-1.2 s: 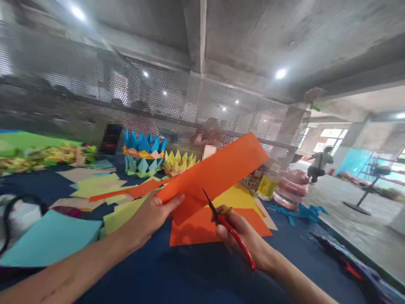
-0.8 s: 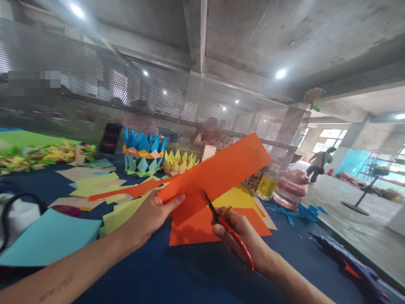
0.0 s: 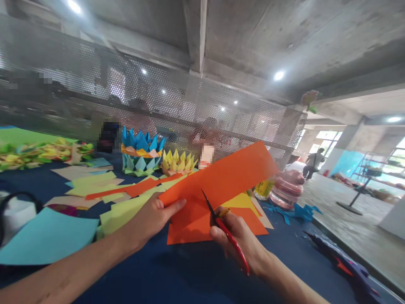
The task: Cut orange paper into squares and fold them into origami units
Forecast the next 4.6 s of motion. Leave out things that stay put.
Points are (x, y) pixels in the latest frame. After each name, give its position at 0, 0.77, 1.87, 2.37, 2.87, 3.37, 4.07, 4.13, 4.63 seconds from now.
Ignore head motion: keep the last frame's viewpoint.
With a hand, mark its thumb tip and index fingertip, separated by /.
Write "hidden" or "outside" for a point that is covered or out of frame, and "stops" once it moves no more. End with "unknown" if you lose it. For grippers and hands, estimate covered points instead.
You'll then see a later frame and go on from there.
long orange paper strip: (225, 179) (225, 181) (220, 187) (205, 188) (204, 184) (207, 185) (211, 187) (211, 187) (216, 192)
orange paper square template: (184, 204) (185, 207) (191, 216) (191, 216) (192, 223) (192, 224) (195, 230) stops
left hand: (194, 198)/(192, 198) (196, 201)/(196, 202) (200, 209)/(201, 213) (200, 210)/(202, 211) (202, 220)/(203, 223) (203, 219)/(204, 224) (207, 226)/(207, 228) (208, 227)/(208, 227) (207, 234)/(207, 226)
right hand: (210, 227)/(218, 233) (206, 227)/(220, 233) (210, 230)/(216, 233) (210, 236)/(211, 229) (215, 236)/(209, 230) (213, 232)/(212, 235) (214, 233)/(219, 239) (214, 231)/(219, 238) (214, 227)/(220, 236)

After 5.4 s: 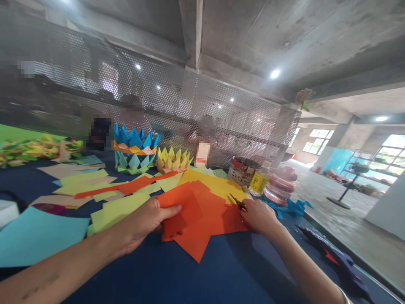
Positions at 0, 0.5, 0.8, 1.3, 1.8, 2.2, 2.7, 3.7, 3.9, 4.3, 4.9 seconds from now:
scissors with red and yellow handles: (243, 209) (257, 216) stops
long orange paper strip: (200, 235) (200, 235) (200, 235) (200, 235) (200, 235) (200, 235) (200, 235) (206, 189) (202, 190) (200, 199) (197, 208)
orange paper square template: (180, 210) (184, 217) (186, 212) (189, 208) (174, 207) (173, 205) (180, 200) (181, 195) (181, 195) (181, 199) (183, 207)
cut orange paper square: hidden (198, 218) (200, 209) (206, 202) (194, 181) (191, 185) (197, 184) stops
left hand: (192, 206)/(185, 210) (193, 218)/(190, 211) (193, 221)/(189, 218) (189, 214)/(181, 215) (174, 200)/(175, 204) (174, 196)/(174, 198) (185, 202)/(181, 199) (181, 194)/(179, 196) (183, 195)/(179, 195) (180, 199)/(175, 174) (188, 211)/(186, 191)
right hand: (246, 209)/(244, 208) (195, 222)/(207, 230) (199, 214)/(211, 223) (207, 207)/(213, 217) (203, 187)/(206, 194) (199, 187)/(200, 187) (211, 200)/(214, 194) (218, 183)/(218, 185) (217, 184)/(216, 186) (215, 188)/(226, 171) (209, 194)/(209, 203)

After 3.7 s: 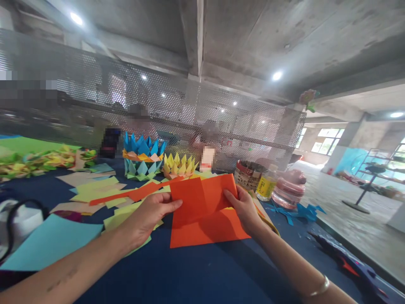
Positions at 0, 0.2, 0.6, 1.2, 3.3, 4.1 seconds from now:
long orange paper strip: (212, 195) (208, 196) (206, 205) (203, 214) (201, 221) (204, 195)
orange paper square template: (188, 201) (188, 201) (188, 205) (189, 213) (186, 224) (178, 203)
left hand: (188, 201)/(185, 202) (190, 202)/(186, 201) (186, 205)/(181, 180) (195, 217)/(193, 197) (201, 222)/(198, 223) (191, 201)/(174, 211)
right hand: (224, 188)/(224, 190) (222, 189)/(222, 191) (221, 193)/(231, 176) (215, 200)/(215, 209) (213, 204)/(209, 201) (230, 182)/(231, 183)

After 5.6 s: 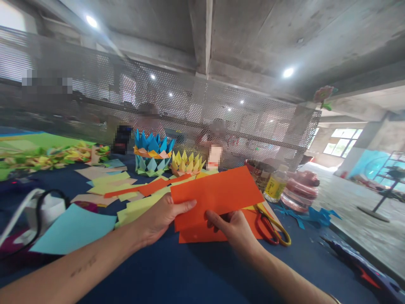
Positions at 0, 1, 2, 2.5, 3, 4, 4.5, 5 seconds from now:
scissors with red and yellow handles: (271, 225) (271, 225) (270, 221) (240, 214) (236, 219) (229, 227) stops
long orange paper strip: (218, 194) (217, 194) (207, 181) (202, 175) (204, 174) (216, 183) stops
orange paper square template: (190, 205) (190, 203) (183, 193) (180, 189) (181, 189) (190, 202) stops
left hand: (202, 200)/(205, 196) (205, 205)/(187, 208) unknown
right hand: (205, 210)/(207, 220) (206, 210)/(206, 218) (274, 228)/(268, 217) (231, 218)/(229, 201) (234, 222)/(230, 231) (221, 231)/(224, 240) (218, 231)/(224, 240) (216, 233)/(225, 240)

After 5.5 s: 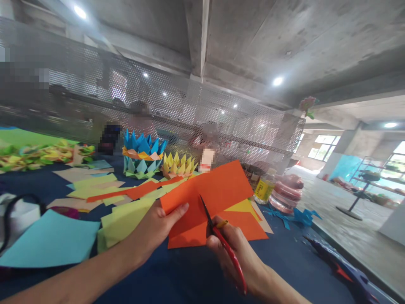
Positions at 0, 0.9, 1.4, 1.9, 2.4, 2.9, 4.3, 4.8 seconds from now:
long orange paper strip: (212, 193) (208, 194) (211, 197) (211, 195) (214, 196) (223, 199) (216, 194) (212, 201)
orange paper square template: (183, 209) (183, 210) (186, 215) (186, 216) (188, 218) (190, 223) (192, 227) (193, 228)
left hand: (195, 202)/(194, 197) (196, 201)/(196, 196) (199, 206)/(201, 204) (198, 205)/(200, 202) (201, 207)/(204, 204) (203, 213)/(206, 206) (205, 217)/(210, 209) (205, 219)/(211, 208)

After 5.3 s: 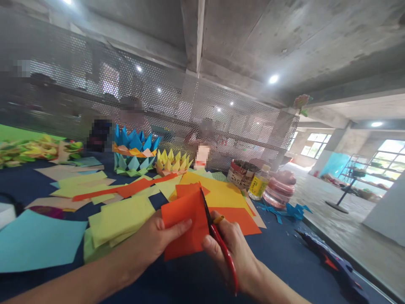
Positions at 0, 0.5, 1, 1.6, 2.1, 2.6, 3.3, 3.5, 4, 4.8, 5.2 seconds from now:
scissors with red and yellow handles: (215, 230) (216, 229) (216, 229) (234, 218) (241, 213) (249, 220) stops
long orange paper strip: hidden hidden hidden (201, 236) (201, 236) (201, 236) (201, 236) (201, 236) (201, 233) (200, 193) (196, 197)
orange paper square template: (185, 225) (186, 230) (187, 232) (181, 219) (177, 213) (174, 213) (170, 196) (169, 192) (174, 197) (177, 196) (178, 199)
cut orange paper square: hidden hidden hidden hidden hidden (190, 206) (193, 178) (192, 188) (196, 190) hidden hidden
left hand: (199, 215)/(205, 206) (200, 220)/(206, 207) (200, 222)/(206, 207) (195, 210)/(196, 204) (191, 206)/(189, 204) (191, 208)/(187, 200) unknown

